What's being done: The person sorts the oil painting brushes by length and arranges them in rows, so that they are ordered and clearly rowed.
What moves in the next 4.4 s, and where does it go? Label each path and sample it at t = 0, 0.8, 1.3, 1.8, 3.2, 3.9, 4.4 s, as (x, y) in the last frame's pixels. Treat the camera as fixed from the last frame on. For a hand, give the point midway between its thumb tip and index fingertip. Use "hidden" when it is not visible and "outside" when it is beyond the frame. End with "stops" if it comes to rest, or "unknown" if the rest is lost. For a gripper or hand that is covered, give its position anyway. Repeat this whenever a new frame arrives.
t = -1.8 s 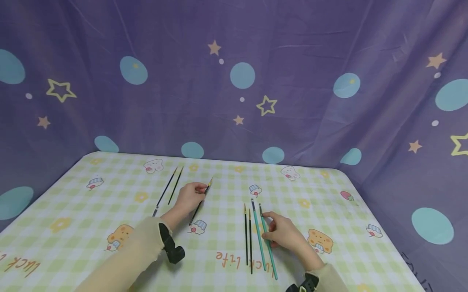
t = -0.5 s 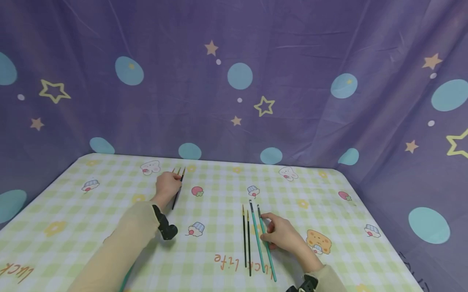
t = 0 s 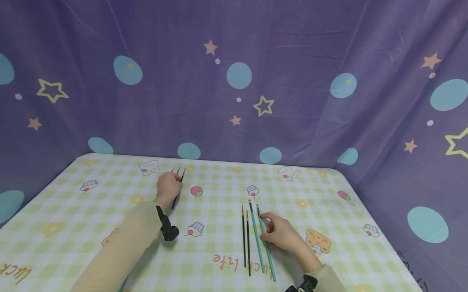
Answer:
short black paintbrush with yellow bristles: (244, 237) (244, 237) (244, 237) (244, 237) (241, 233) (240, 231) (238, 229)
left hand: (174, 181) (189, 188) (206, 202) (227, 216) (237, 224) (237, 225) (234, 223)

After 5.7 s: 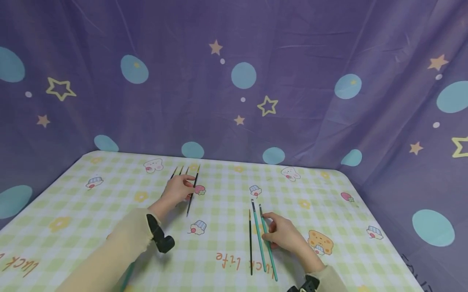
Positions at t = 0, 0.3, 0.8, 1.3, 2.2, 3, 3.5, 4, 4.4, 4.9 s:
left hand: (191, 183) (184, 182) (182, 182) (183, 184) (186, 183) (221, 210) (239, 227) (246, 232) stops

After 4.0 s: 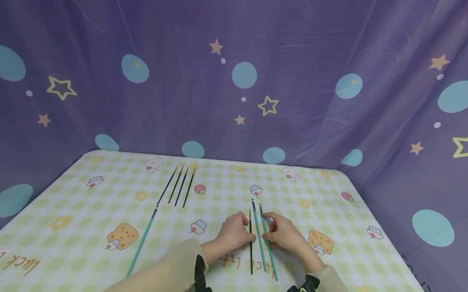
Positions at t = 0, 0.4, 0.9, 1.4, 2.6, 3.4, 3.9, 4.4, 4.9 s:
thin black paintbrush: (251, 242) (249, 241) (247, 240) (243, 237) (208, 200) (197, 189) stops
left hand: (247, 231) (245, 232) (244, 231) (243, 229) (206, 191) (195, 181) (196, 183) (197, 182) (216, 197)

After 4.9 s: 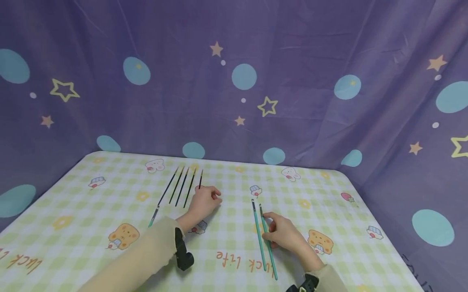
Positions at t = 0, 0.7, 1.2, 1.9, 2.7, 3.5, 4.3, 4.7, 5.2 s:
long teal paintbrush: (259, 234) (259, 234) (259, 234) (257, 234) (251, 234) (234, 238) (206, 239) (190, 238) (169, 239)
left hand: (216, 197) (245, 220) (252, 219) (251, 218) (248, 218) (236, 216) (208, 217) (192, 217) (172, 219)

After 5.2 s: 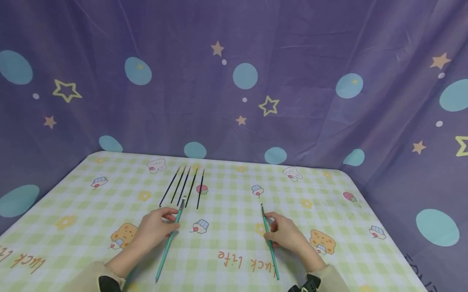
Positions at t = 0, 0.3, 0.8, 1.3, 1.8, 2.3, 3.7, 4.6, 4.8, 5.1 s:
long teal paintbrush: (170, 238) (163, 239) (155, 245) stops
long teal paintbrush: (270, 241) (270, 241) (270, 241) (270, 241) (270, 241) (270, 240) (210, 246) (171, 248) (168, 248) (167, 247)
left hand: (173, 219) (164, 219) (158, 225) (157, 227) stops
right hand: (258, 224) (258, 224) (258, 224) (258, 224) (258, 224) (259, 224) (200, 224) (167, 229) stops

